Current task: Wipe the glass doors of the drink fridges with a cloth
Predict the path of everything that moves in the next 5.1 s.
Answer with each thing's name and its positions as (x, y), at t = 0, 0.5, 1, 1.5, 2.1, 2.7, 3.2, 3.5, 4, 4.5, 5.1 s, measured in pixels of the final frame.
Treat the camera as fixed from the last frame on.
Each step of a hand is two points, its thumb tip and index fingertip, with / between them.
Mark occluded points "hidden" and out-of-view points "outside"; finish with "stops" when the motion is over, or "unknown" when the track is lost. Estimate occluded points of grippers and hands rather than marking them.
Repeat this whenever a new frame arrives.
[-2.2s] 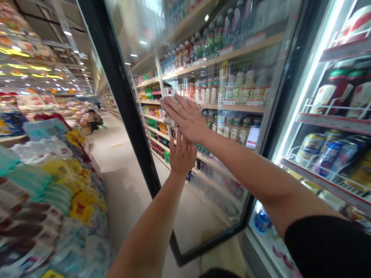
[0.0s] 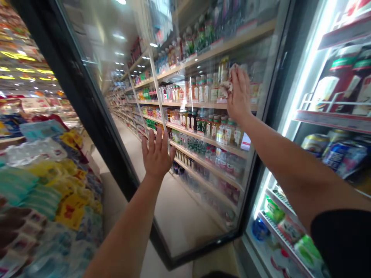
small pale patterned cloth: (230, 83) (255, 82) (235, 62) (193, 101) (177, 84) (178, 132) (176, 135) (171, 136) (154, 100) (145, 82) (152, 130)
left hand: (174, 147)/(166, 131) (174, 147)/(166, 131) (174, 149)/(167, 132) (174, 147)/(167, 131) (174, 146)/(167, 131) (177, 148)/(174, 134) (184, 143)/(169, 129) (185, 140)/(190, 130) (178, 98)/(178, 80) (165, 98)/(165, 78) (169, 126)/(170, 117)
right hand: (229, 92)/(232, 71) (253, 90)/(265, 73) (236, 71)/(245, 47) (196, 109)/(191, 87) (180, 99)/(169, 77) (195, 131)/(192, 113) (207, 129)/(207, 114) stops

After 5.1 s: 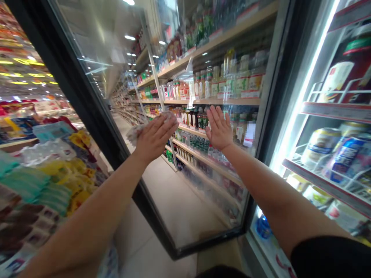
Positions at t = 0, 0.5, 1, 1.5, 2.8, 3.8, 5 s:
small pale patterned cloth: (148, 130) (140, 145) (134, 140) (124, 131) hidden (146, 106) (160, 161)
left hand: (164, 125)/(166, 116) (156, 148)/(159, 134) (150, 139)/(143, 124) (140, 134)/(130, 119) unknown

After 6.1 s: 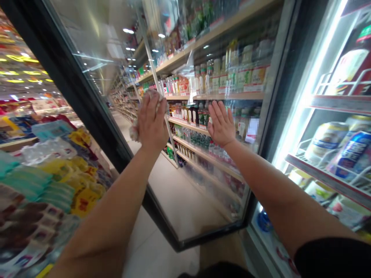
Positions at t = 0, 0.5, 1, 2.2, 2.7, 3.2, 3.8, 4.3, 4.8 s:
small pale patterned cloth: (148, 114) (150, 126) (156, 127) (194, 115) (178, 126) (155, 136) (171, 150) (180, 139) (173, 116)
black-framed glass fridge door: (188, 120) (188, 121) (187, 121) (179, 116) (180, 113) (183, 120) (185, 120) (185, 120) (188, 123)
left hand: (167, 122)/(168, 107) (168, 131)/(175, 116) (165, 127)/(173, 112) (208, 121)/(221, 110) (192, 135)/(204, 122) (173, 141)/(180, 127) (178, 152)/(186, 140) (187, 140)/(197, 129) (180, 125)/(171, 105)
right hand: (209, 123)/(207, 106) (209, 123)/(208, 107) (209, 123)/(207, 107) (234, 122)/(240, 107) (234, 123)/(238, 107) (234, 122)/(239, 107) (234, 123)/(239, 107) (234, 123)/(239, 107) (220, 127)/(223, 107)

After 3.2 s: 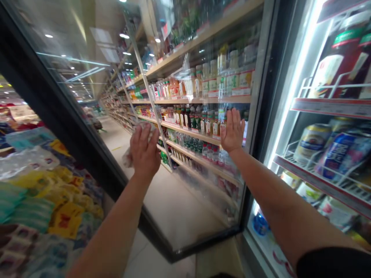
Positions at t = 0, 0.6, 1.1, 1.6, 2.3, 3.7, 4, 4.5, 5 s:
small pale patterned cloth: (138, 145) (157, 158) (166, 146) (156, 122) (175, 137) (179, 90) (169, 66) (160, 24) (172, 75)
left hand: (160, 149)/(165, 134) (165, 160)/(173, 147) (175, 147)/(185, 135) (165, 132)/(154, 111) (142, 136)/(128, 117) stops
right hand: (223, 127)/(227, 111) (223, 127)/(228, 111) (224, 128)/(228, 112) (208, 133)/(210, 112) (177, 151)/(172, 140) (182, 110)/(170, 96) (172, 94)/(157, 79) (166, 59)/(138, 33) (173, 108)/(167, 74)

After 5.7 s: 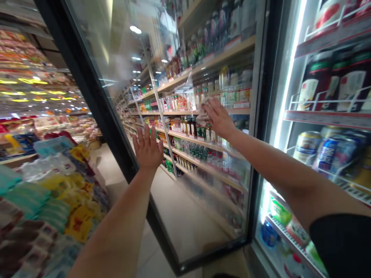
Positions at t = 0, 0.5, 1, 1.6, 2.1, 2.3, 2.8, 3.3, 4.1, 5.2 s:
small pale patterned cloth: (204, 113) (193, 120) (198, 105) (198, 102) (201, 103) (215, 80) (178, 93) (214, 89) (219, 107) (228, 115)
right hand: (212, 114)/(202, 101) (193, 128)/(186, 115) (201, 111)/(193, 100) (197, 108)/(194, 93) (205, 106)/(197, 94) (211, 90)/(210, 76) (183, 103)/(174, 90) (215, 97)/(211, 84) (220, 113)/(215, 99) (229, 118)/(227, 105)

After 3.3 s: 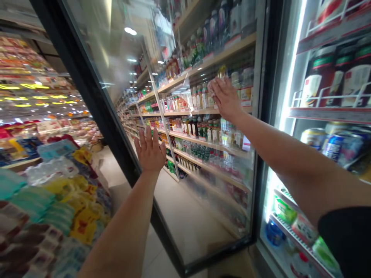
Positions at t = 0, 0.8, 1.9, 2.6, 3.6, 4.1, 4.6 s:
small pale patterned cloth: (215, 87) (221, 106) (230, 113) (224, 107) (206, 122) (198, 124) (191, 116)
right hand: (216, 95)/(213, 83) (222, 112)/(216, 98) (231, 116)/(228, 103) (222, 116)/(219, 102) (211, 127)/(201, 117) (204, 128)/(191, 122) (200, 122)/(184, 114)

